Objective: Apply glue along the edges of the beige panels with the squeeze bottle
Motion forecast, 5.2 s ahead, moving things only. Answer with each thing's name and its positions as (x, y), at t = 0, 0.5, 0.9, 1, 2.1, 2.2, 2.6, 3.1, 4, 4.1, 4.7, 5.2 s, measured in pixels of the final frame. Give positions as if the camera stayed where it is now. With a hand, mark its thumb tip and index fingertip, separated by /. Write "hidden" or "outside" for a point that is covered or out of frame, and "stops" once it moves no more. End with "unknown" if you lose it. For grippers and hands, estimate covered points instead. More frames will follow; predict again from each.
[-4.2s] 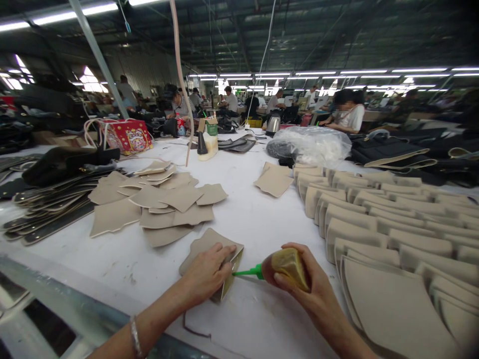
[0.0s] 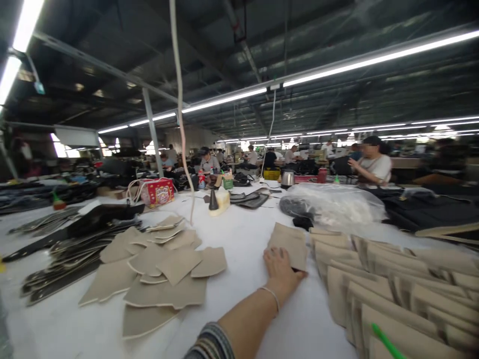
beige panel: (210, 262) (208, 263) outside outside outside outside outside outside outside stops
beige panel: (183, 292) (183, 292) outside outside outside outside outside stops
left hand: (307, 274)/(282, 249) (208, 272)/(211, 267) outside outside outside outside outside outside outside outside outside outside

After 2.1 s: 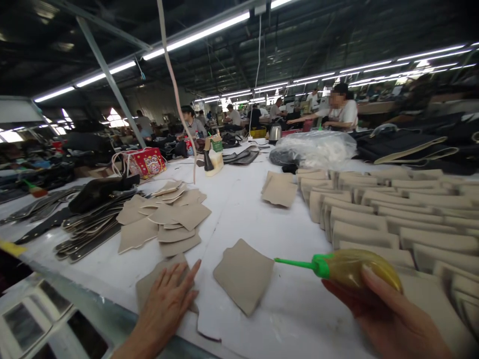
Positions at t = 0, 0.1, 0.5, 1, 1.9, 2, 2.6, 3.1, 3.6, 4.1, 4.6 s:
glue squeeze bottle with green nozzle: (358, 275) (352, 275) (376, 292) (366, 293) (306, 277) (300, 276) (305, 275) (304, 270) (305, 278) (301, 290) (301, 304)
beige panel: (244, 274) (244, 274) (242, 268) (241, 267) (231, 270) stops
beige panel: (161, 284) (156, 293) (161, 293) stops
left hand: (191, 289)/(198, 268) (202, 282)/(206, 266) (254, 300)/(259, 285) (254, 300)/(257, 285) (245, 281)/(260, 262) (245, 281)/(260, 262) (246, 281)/(259, 263) (247, 282)/(257, 261) (248, 279)/(257, 263) stops
right hand: (361, 268)/(348, 257) (357, 268)/(342, 257) (375, 287)/(356, 271) (366, 288)/(352, 272) (295, 282)/(305, 254) (292, 283)/(299, 254) (293, 274)/(303, 253) (296, 272)/(306, 253) (295, 279)/(303, 259) (294, 298)/(299, 271) (296, 307)/(299, 276)

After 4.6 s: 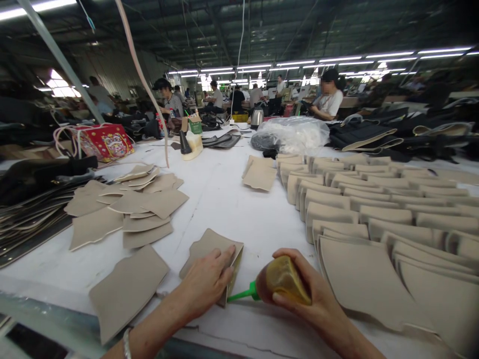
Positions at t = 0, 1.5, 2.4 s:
glue squeeze bottle with green nozzle: (280, 282) (282, 275) (288, 260)
right hand: (276, 286)/(279, 255) (277, 278)/(282, 250) (282, 268)/(288, 242)

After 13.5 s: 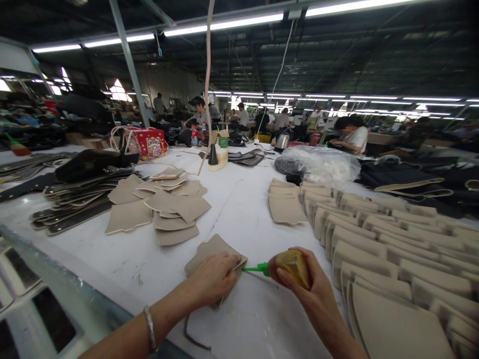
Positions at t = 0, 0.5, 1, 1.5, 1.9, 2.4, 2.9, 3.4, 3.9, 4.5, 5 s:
glue squeeze bottle with green nozzle: (287, 269) (280, 288) (279, 295) (281, 288) (284, 277) (286, 269) (282, 290) (336, 251) (370, 257) (413, 265) hidden
beige panel: (216, 261) (215, 264) (215, 265) (214, 264) (215, 264) (215, 262) (215, 263) (217, 270) (273, 215) (296, 212) (296, 212)
left hand: (231, 269)/(245, 261) (232, 270)/(244, 259) (232, 270)/(241, 259) (231, 270)/(237, 260) (232, 270)/(238, 263) (232, 268)/(244, 260) (232, 268)/(243, 258) (208, 251)/(207, 243) (254, 218)/(248, 217) (286, 225)/(290, 239) (197, 212)/(196, 207)
right hand: (280, 271)/(289, 256) (276, 283)/(283, 265) (273, 295)/(280, 273) (274, 291)/(283, 271) (279, 278)/(288, 259) (281, 270)/(290, 252) (280, 286)/(282, 273) (342, 245)/(337, 235) unknown

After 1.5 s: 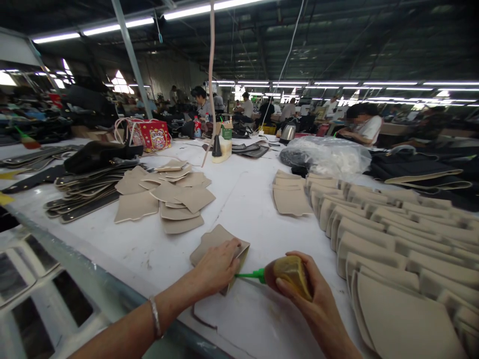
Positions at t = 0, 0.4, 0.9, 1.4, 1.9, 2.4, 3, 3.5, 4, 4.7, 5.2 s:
glue squeeze bottle with green nozzle: (285, 275) (288, 265) (291, 257) (286, 277) (342, 241) (378, 248) (423, 256) hidden hidden (368, 243) (366, 244)
beige panel: (219, 252) (220, 252) (220, 250) (220, 251) (222, 258) (278, 205) (301, 203) stops
beige panel: (197, 199) (197, 199) (197, 199) (197, 199) (197, 199) (197, 199) (197, 199) (196, 197) (252, 241) (244, 247) (240, 244)
left hand: (236, 258)/(241, 249) (236, 258)/(242, 251) (237, 256)/(249, 249) (237, 256)/(247, 247) (213, 240)/(211, 232) (258, 209)/(253, 207) (291, 216)/(295, 230) (201, 203)/(200, 198) (258, 252)/(266, 256) (253, 272)/(258, 263) (253, 266)/(256, 262)
right hand: (279, 278)/(288, 259) (284, 266)/(292, 248) (285, 259)/(295, 241) (285, 273)/(287, 262) (350, 235)/(344, 225) unknown

